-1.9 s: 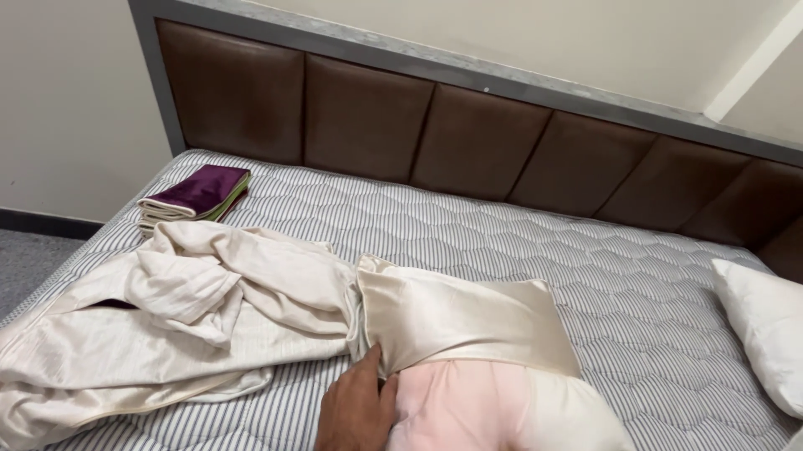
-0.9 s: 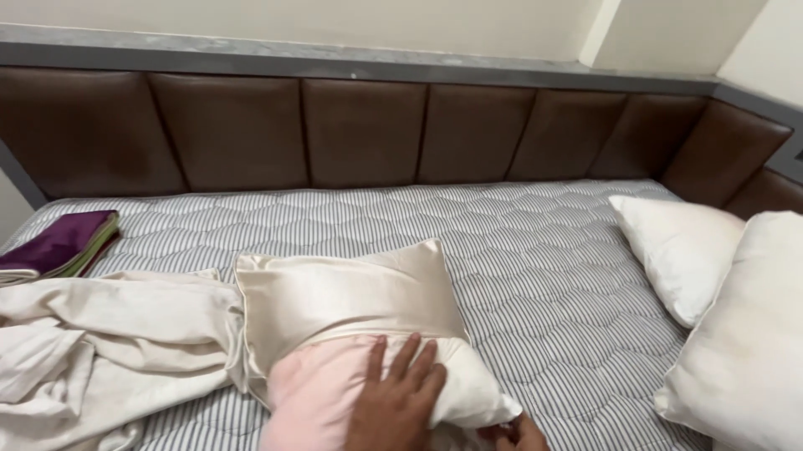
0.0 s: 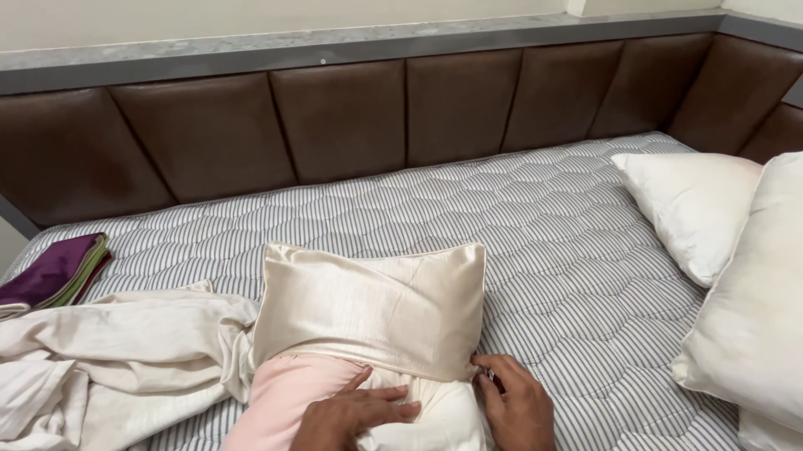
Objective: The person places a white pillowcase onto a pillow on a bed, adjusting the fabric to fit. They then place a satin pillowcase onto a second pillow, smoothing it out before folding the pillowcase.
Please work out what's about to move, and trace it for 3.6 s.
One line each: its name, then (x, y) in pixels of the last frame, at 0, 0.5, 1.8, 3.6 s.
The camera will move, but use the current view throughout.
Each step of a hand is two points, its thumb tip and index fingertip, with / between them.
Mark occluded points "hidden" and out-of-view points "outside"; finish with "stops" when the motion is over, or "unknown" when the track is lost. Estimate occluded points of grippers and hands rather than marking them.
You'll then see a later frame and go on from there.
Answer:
cream satin pillowcase: (370, 308) (364, 327) (332, 339) (320, 325)
pink and white pillow: (358, 403) (365, 413) (319, 426) hidden
left hand: (402, 439)/(406, 412) outside/(417, 442) (416, 425)/(375, 359) unknown
right hand: (483, 376)/(479, 359) (483, 390)/(482, 370) (410, 381)/(390, 364) (364, 339)/(372, 324)

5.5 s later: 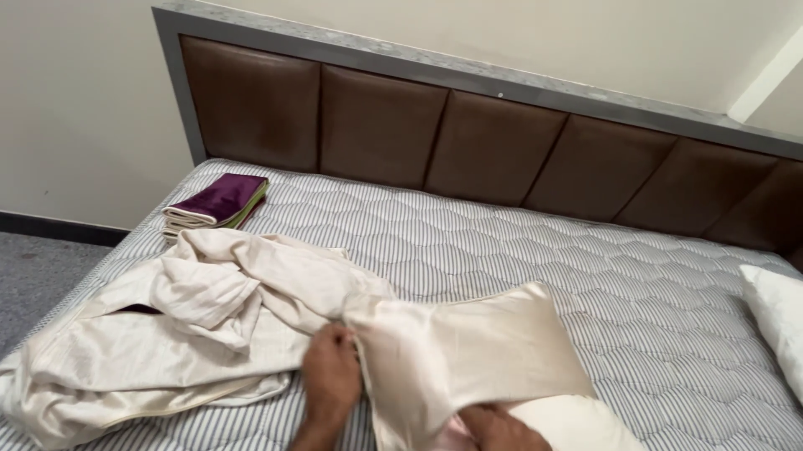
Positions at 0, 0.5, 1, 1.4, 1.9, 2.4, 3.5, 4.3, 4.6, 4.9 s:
cream satin pillowcase: (462, 353) (475, 347) (477, 342) (490, 353) (499, 368) (487, 356) (495, 354) (495, 350) (493, 345) (477, 347)
pink and white pillow: (533, 423) (531, 422) (529, 420) (476, 422) hidden hidden (499, 432) (481, 425) (474, 423) (470, 426)
left hand: (349, 330)/(352, 332) (397, 408)/(393, 412) (384, 373)/(384, 372) (386, 340)/(391, 351) (381, 340)/(386, 350) (382, 350)/(379, 350) (458, 417)/(454, 377) outside/(527, 417) outside/(533, 424) outside

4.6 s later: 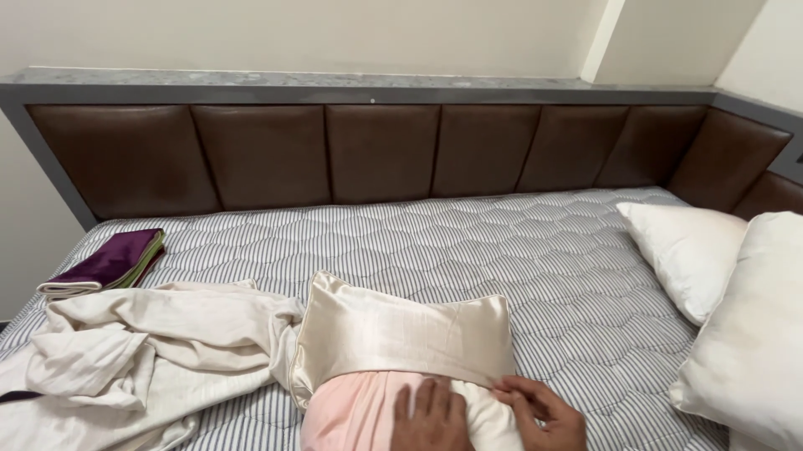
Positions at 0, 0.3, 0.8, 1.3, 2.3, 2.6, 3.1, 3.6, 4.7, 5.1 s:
cream satin pillowcase: (408, 336) (402, 342) (398, 340) (412, 336) (408, 341) (408, 332) (400, 332) (392, 334) (384, 329) (394, 337)
pink and white pillow: (401, 413) (400, 418) (402, 420) (411, 415) (393, 417) (400, 402) (369, 403) (365, 407) (381, 396) (392, 406)
left hand: (464, 430)/(455, 398) (510, 447)/(511, 430) outside/(523, 440) outside/(507, 442) outside (480, 413)/(448, 368) (450, 413)/(413, 355) (426, 408)/(421, 388) (420, 418)/(411, 396) (461, 409)/(453, 378)
right hand: (514, 399)/(505, 383) (514, 420)/(514, 396) (512, 416)/(513, 404) (518, 396)/(519, 393) (505, 383)/(506, 379) (507, 391)/(504, 377) (454, 373)/(429, 347) (432, 357)/(433, 346) (430, 352)/(434, 334) (498, 397)/(491, 383)

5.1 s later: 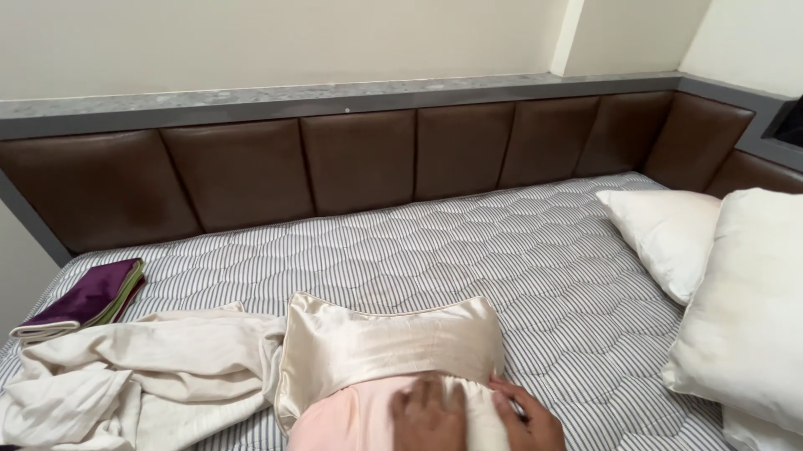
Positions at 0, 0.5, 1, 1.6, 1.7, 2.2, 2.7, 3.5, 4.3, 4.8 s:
cream satin pillowcase: (389, 346) (385, 341) (378, 346) (398, 350) (400, 352) (405, 358) (399, 342) (386, 335) (392, 338) (390, 330)
pink and white pillow: (391, 417) (400, 414) (395, 414) (413, 411) (415, 412) (414, 416) (413, 410) (403, 401) (415, 387) (415, 387)
left hand: (460, 414)/(450, 382) (518, 440)/(513, 430) (519, 439)/(504, 421) (514, 441)/(507, 441) (515, 447)/(507, 449) outside/(510, 448) (346, 417)/(324, 373) (321, 422)/(327, 420) (334, 432)/(340, 419) (346, 424)/(339, 420)
right hand: (497, 397)/(489, 384) (502, 411)/(490, 394) (501, 411)/(487, 392) (495, 385)/(495, 384) (495, 382)/(498, 379) (498, 383)/(498, 377) (485, 382)/(486, 372) (334, 388)/(332, 336) (304, 400)/(315, 346) (300, 372)/(306, 368)

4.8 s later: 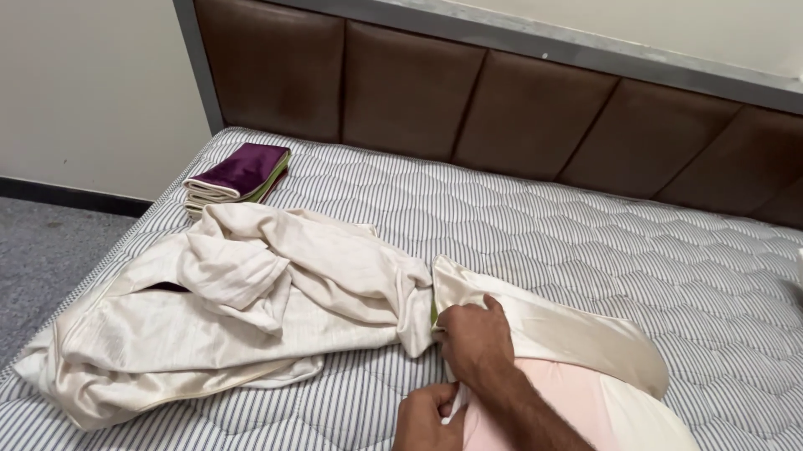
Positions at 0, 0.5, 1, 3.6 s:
cream satin pillowcase: (546, 333) (549, 331) (578, 347) (582, 350)
left hand: (467, 407)/(457, 399) (465, 420)/(467, 400) (468, 402)/(466, 384) unknown
right hand: (439, 338)/(443, 336) (442, 320)/(448, 317) (447, 317)/(454, 327) (499, 327)/(498, 321)

